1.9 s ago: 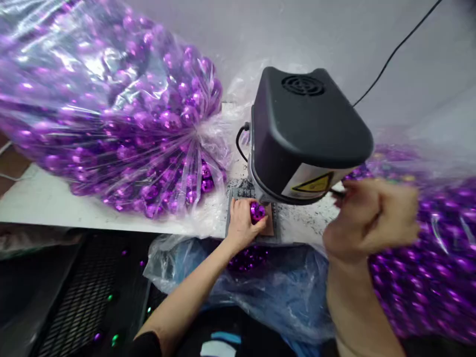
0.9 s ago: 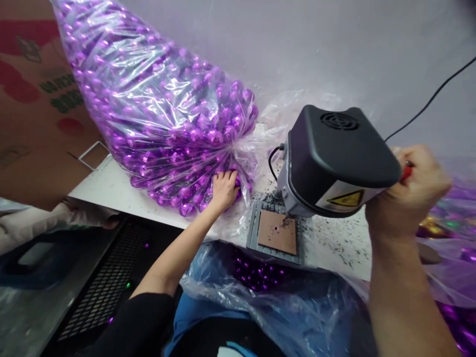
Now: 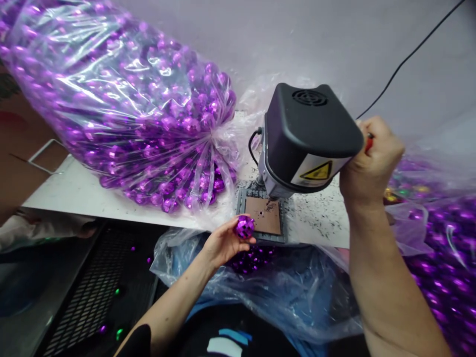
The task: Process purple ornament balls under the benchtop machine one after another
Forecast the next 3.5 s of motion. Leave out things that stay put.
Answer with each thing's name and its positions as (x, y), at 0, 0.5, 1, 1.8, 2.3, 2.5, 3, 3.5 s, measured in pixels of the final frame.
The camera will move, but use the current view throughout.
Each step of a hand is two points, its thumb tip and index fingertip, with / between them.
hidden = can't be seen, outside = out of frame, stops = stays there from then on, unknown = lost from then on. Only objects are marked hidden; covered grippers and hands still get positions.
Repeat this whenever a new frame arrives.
machine lever with red handle: (368, 143) (368, 143) (369, 143) (374, 161) (355, 208) (349, 224) (340, 229) hidden
purple ornament ball: (245, 227) (256, 210) (264, 210) stops
left hand: (231, 221)/(240, 219) (254, 220)/(250, 201) (262, 218)/(257, 206) stops
right hand: (348, 121)/(339, 145) (353, 120)/(340, 146) (354, 120)/(340, 147) (354, 144)/(341, 160) unknown

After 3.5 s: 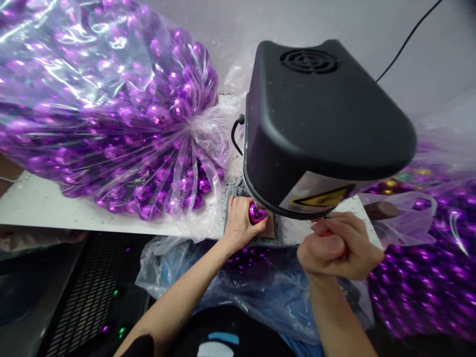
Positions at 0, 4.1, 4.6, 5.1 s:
purple ornament ball: hidden (223, 238) (237, 224) (238, 217)
left hand: (255, 220)/(251, 208) (203, 247)/(219, 221) (218, 219)/(229, 211) (224, 211)/(229, 210)

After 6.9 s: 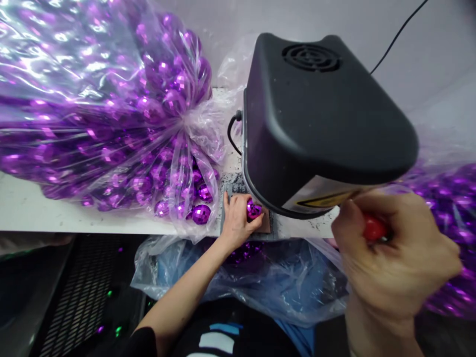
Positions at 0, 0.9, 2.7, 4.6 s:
machine lever with red handle: (373, 228) (335, 242) hidden (371, 231)
purple ornament ball: (200, 213) (200, 213) (202, 206) (253, 208)
left hand: (251, 216)/(247, 203) (253, 217)/(249, 203) (195, 214)/(199, 199) (251, 216)/(247, 206)
right hand: (325, 206)/(342, 211) (307, 225)/(301, 225) (365, 101)/(345, 135) (337, 199)/(331, 219)

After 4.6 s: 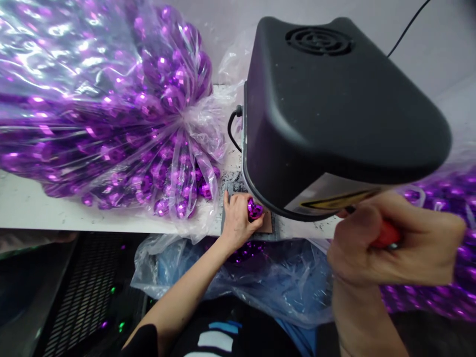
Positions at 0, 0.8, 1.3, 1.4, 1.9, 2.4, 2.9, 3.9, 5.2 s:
machine lever with red handle: (383, 235) (355, 246) (345, 245) (342, 245) (416, 197) hidden hidden (413, 120) (354, 246)
purple ornament ball: (207, 190) (207, 190) (207, 190) (207, 190) (207, 190) (207, 190) (208, 187) (255, 209) (256, 209)
left hand: (252, 216)/(249, 205) (255, 217)/(249, 201) (253, 216)/(248, 202) (253, 215)/(249, 202) (253, 213)/(246, 201) (231, 245)/(228, 226) (206, 195)/(199, 181) (253, 218)/(246, 200) (255, 216)/(248, 206)
right hand: (346, 201)/(338, 221) (322, 220)/(318, 226) (320, 224)/(315, 228) (315, 221)/(311, 227) (365, 183)/(353, 181) (389, 94)/(354, 128) (378, 92)/(356, 127) (375, 91)/(356, 123) (311, 223)/(315, 230)

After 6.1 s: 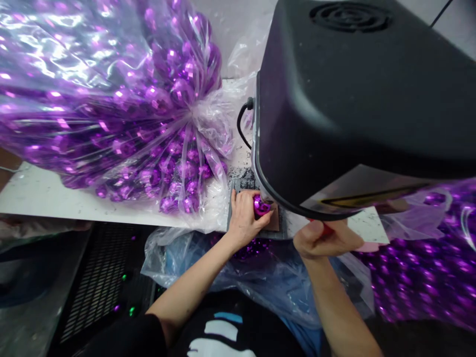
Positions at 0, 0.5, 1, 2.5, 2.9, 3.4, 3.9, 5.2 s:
machine lever with red handle: (326, 229) hidden hidden (450, 118) (456, 118) (463, 111) (408, 237) (352, 246)
purple ornament ball: (262, 205) (262, 235) hidden hidden hidden hidden hidden hidden
purple ornament ball: hidden hidden (205, 172) (254, 203) (258, 205) stops
left hand: (261, 215)/(255, 200) (258, 243)/(260, 221) (197, 177)/(203, 174) (249, 212)/(248, 194) (254, 214)/(251, 195) (259, 212)/(254, 203) (261, 216)/(257, 202) (261, 216)/(256, 201)

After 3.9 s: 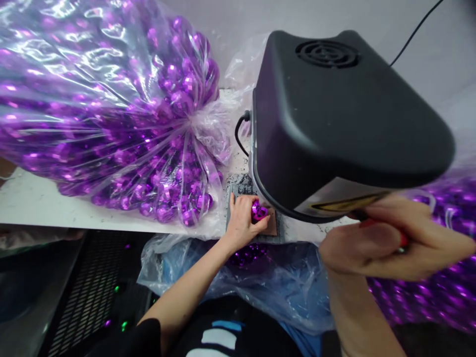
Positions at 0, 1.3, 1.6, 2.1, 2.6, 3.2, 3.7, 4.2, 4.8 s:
machine lever with red handle: (390, 236) (343, 246) (380, 222) hidden hidden (422, 129) (424, 132) (425, 128) (402, 229)
purple ornament ball: (260, 210) (259, 211) (259, 211) (263, 251) hidden hidden hidden hidden hidden
purple ornament ball: (205, 202) (205, 202) (205, 202) (205, 202) (207, 199) (245, 206) (259, 210) stops
left hand: (259, 220)/(254, 206) (259, 220)/(253, 204) (258, 218)/(255, 205) (266, 275)/(262, 239) (196, 206)/(201, 194) (239, 208)/(236, 197) (255, 218)/(252, 201) (256, 216)/(252, 203) (256, 217)/(253, 209)
right hand: (364, 217)/(343, 210) (325, 238)/(317, 234) (346, 208)/(329, 212) unknown

